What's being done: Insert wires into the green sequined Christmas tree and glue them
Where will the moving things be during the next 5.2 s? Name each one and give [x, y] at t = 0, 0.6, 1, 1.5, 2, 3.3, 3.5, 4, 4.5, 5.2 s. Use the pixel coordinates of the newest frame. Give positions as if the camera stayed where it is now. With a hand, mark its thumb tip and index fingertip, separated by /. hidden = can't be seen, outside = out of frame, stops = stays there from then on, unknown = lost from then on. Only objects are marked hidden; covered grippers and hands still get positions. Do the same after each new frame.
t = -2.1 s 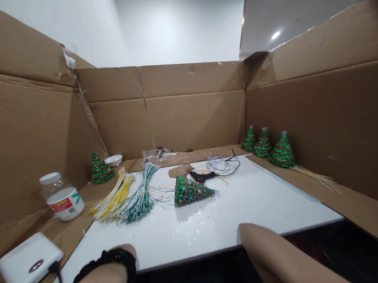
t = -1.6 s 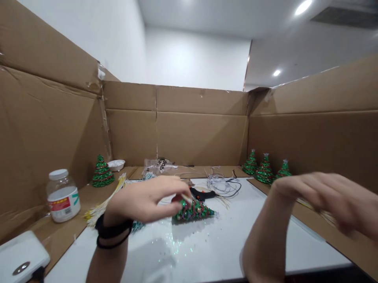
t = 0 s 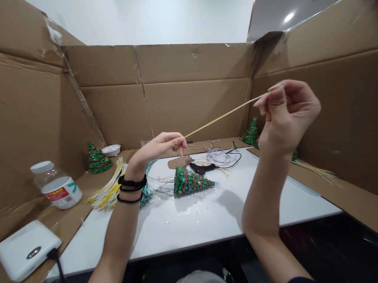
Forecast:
thin yellow wire: [224, 116] [188, 162] [186, 164] [183, 167] [194, 175] hidden hidden hidden hidden [197, 181]
left hand: [185, 139]/[186, 150] [182, 157]/[180, 167] [186, 146]/[183, 157] [179, 166]/[172, 176] [186, 179]/[176, 189] [185, 177]/[180, 185] [185, 177]/[181, 186] [185, 177]/[181, 186] [186, 177]/[180, 186] [183, 178]/[183, 186]
right hand: [270, 86]/[268, 94] [224, 119]/[215, 122] [186, 143]/[183, 144] [191, 164]/[192, 168] [200, 176]/[200, 179] [197, 180]/[198, 184] [197, 180]/[198, 184] [196, 180]/[196, 183] [197, 181]/[192, 177] [201, 177]/[197, 174]

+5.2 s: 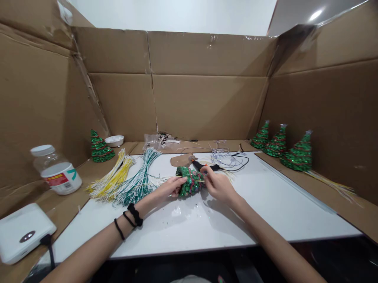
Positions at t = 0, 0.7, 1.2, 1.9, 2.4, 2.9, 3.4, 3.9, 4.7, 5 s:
thin yellow wire: [200, 181] hidden hidden [176, 178] [172, 178] [170, 178] [177, 176] [172, 174] [163, 174] [162, 175]
left hand: [186, 177]/[185, 184] [188, 182]/[190, 184] [180, 184]/[182, 185] [172, 181]/[174, 180] [165, 179]/[167, 179] [160, 188]/[164, 189] [179, 181]/[177, 188] [176, 181]/[175, 187] [178, 181]/[180, 186] [179, 181]/[181, 186]
right hand: [205, 178]/[201, 174] [200, 179]/[193, 172] [200, 179]/[194, 172] [198, 179]/[193, 173] [199, 179]/[193, 173] [201, 177]/[202, 183] [198, 179]/[201, 185] [198, 178]/[202, 185] stops

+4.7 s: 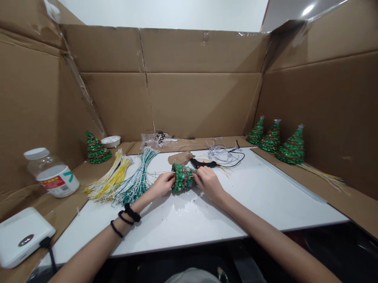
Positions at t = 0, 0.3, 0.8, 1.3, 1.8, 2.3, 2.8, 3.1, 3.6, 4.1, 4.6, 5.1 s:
green sequined Christmas tree: [183, 178] [183, 177] [183, 178] [183, 179] [184, 178] [187, 178] [189, 179] [189, 181] [186, 180] [188, 180] stops
black and orange glue gun: [203, 164] [203, 164] [203, 164] [203, 164] [203, 164] [199, 164] [200, 157] [213, 151] [201, 175] [195, 163] [213, 165] [213, 176]
left hand: [176, 179]/[179, 184] [177, 179]/[179, 184] [180, 179]/[184, 182] [179, 179]/[183, 182] [176, 180]/[182, 181] [178, 180]/[182, 183] [182, 181]/[183, 186] [181, 183]/[181, 186] [180, 185]/[182, 187] [184, 178]/[181, 182] stops
right hand: [194, 174]/[198, 181] [194, 173]/[198, 179] [195, 173]/[198, 181] [195, 176]/[198, 183] [195, 175]/[198, 183] [208, 169]/[200, 161] [206, 161]/[202, 154] [206, 158]/[208, 157] [200, 180]/[201, 180] [193, 168]/[198, 171] [205, 168]/[212, 171] [209, 180]/[220, 184]

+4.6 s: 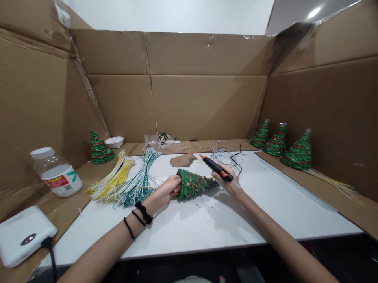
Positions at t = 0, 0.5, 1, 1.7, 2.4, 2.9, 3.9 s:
green sequined Christmas tree: [193, 184] [192, 184] [192, 185] [191, 184] [193, 184] [194, 189] [195, 192]
black and orange glue gun: [217, 168] [217, 180] [217, 181] [217, 181] [221, 177] [205, 167] [207, 169]
left hand: [184, 183]/[181, 185] [185, 183]/[181, 185] [185, 184]/[180, 184] [185, 184]/[181, 184] [185, 185]/[181, 184] [182, 190]/[182, 189] [186, 190]/[189, 190]
right hand: [208, 171]/[215, 175] [212, 183]/[223, 188] [213, 182]/[225, 188] [213, 182]/[224, 188] [216, 178]/[225, 184] [212, 168]/[206, 165] [205, 166]/[202, 165]

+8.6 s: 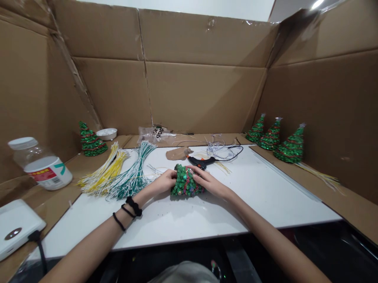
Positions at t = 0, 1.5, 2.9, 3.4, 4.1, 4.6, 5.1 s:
wooden-handled awl: hidden hidden [201, 173] [202, 173] [211, 160] [214, 158] [219, 169]
left hand: [184, 185]/[187, 186] [182, 184]/[185, 186] [180, 188]/[182, 189] [173, 189]/[173, 190] [182, 181]/[169, 185] [179, 171]/[170, 183] [178, 170]/[171, 180]
right hand: [193, 176]/[184, 168] [191, 178]/[184, 167] [203, 161]/[193, 158] [198, 172]/[199, 173] [214, 153]/[211, 158] [216, 152]/[212, 157] [210, 161]/[212, 177]

